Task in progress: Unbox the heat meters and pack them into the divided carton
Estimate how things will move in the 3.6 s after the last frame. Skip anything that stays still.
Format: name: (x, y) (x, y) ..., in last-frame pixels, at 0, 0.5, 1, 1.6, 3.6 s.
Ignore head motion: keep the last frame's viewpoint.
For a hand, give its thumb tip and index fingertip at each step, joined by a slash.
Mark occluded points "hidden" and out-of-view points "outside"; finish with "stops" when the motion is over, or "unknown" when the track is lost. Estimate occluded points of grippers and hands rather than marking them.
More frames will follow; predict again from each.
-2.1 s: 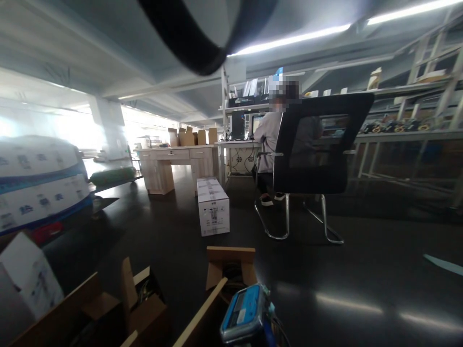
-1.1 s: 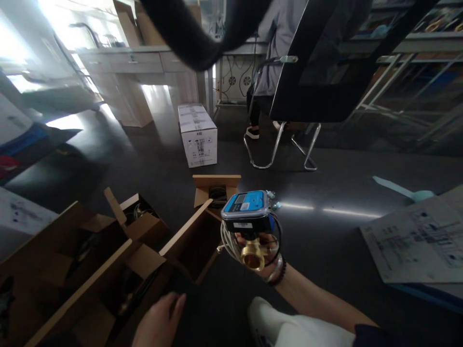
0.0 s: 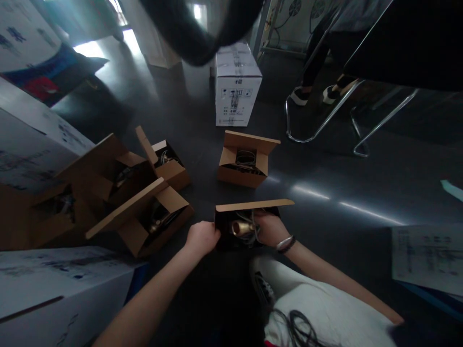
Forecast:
left hand: (215, 229)/(213, 235) (227, 216)/(227, 216) (215, 227)/(220, 226) (222, 249)/(227, 242) unknown
right hand: (252, 228)/(248, 225) (295, 226)/(292, 223) (285, 225)/(280, 226) (281, 247)/(278, 244) unknown

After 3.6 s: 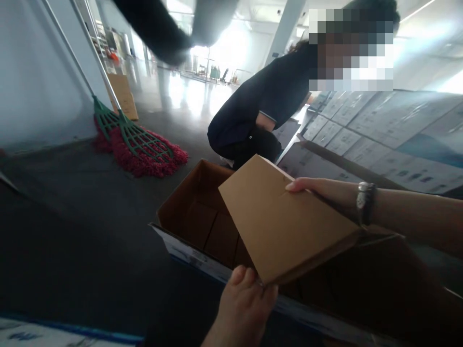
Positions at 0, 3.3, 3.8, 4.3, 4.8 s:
small brown cardboard box: hidden (364, 336) outside outside outside
right hand: (308, 216)/(308, 211) outside outside outside outside

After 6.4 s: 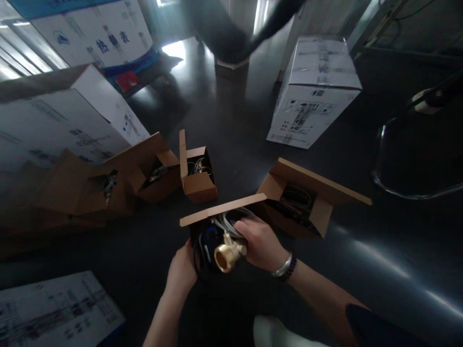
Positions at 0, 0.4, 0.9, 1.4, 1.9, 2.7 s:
blue-faced brass heat meter with cable: (223, 245) (225, 237) (226, 240) (236, 227) (213, 248) hidden
small brown cardboard box: hidden (229, 233) (235, 232) (236, 222) (213, 245) (214, 244)
right hand: (238, 240)/(236, 240) (233, 234)/(223, 228) (230, 254)/(222, 236) (269, 221)/(263, 215) (240, 252)/(244, 220) (250, 264)/(244, 263)

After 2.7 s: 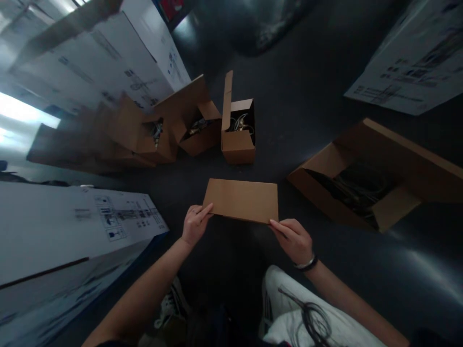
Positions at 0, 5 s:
blue-faced brass heat meter with cable: (197, 125) (250, 171)
small brown cardboard box: (195, 123) (217, 198)
left hand: (210, 213)/(212, 206) (205, 202)/(206, 195)
right hand: (274, 226)/(268, 224) (232, 173)/(220, 177)

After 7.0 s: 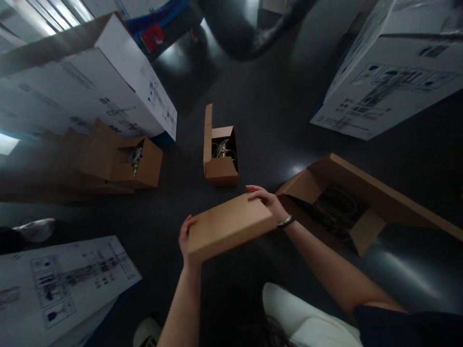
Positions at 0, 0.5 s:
small brown cardboard box: (230, 227) (227, 218)
left hand: (198, 226)/(193, 219) (201, 252)/(198, 239)
right hand: (249, 206)/(246, 200) (264, 224)/(256, 222)

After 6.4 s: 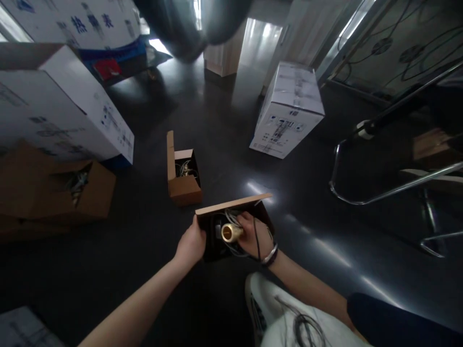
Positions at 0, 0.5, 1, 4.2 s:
right hand: (239, 230)/(235, 228) (243, 226)/(235, 224) (253, 230)/(252, 208) unknown

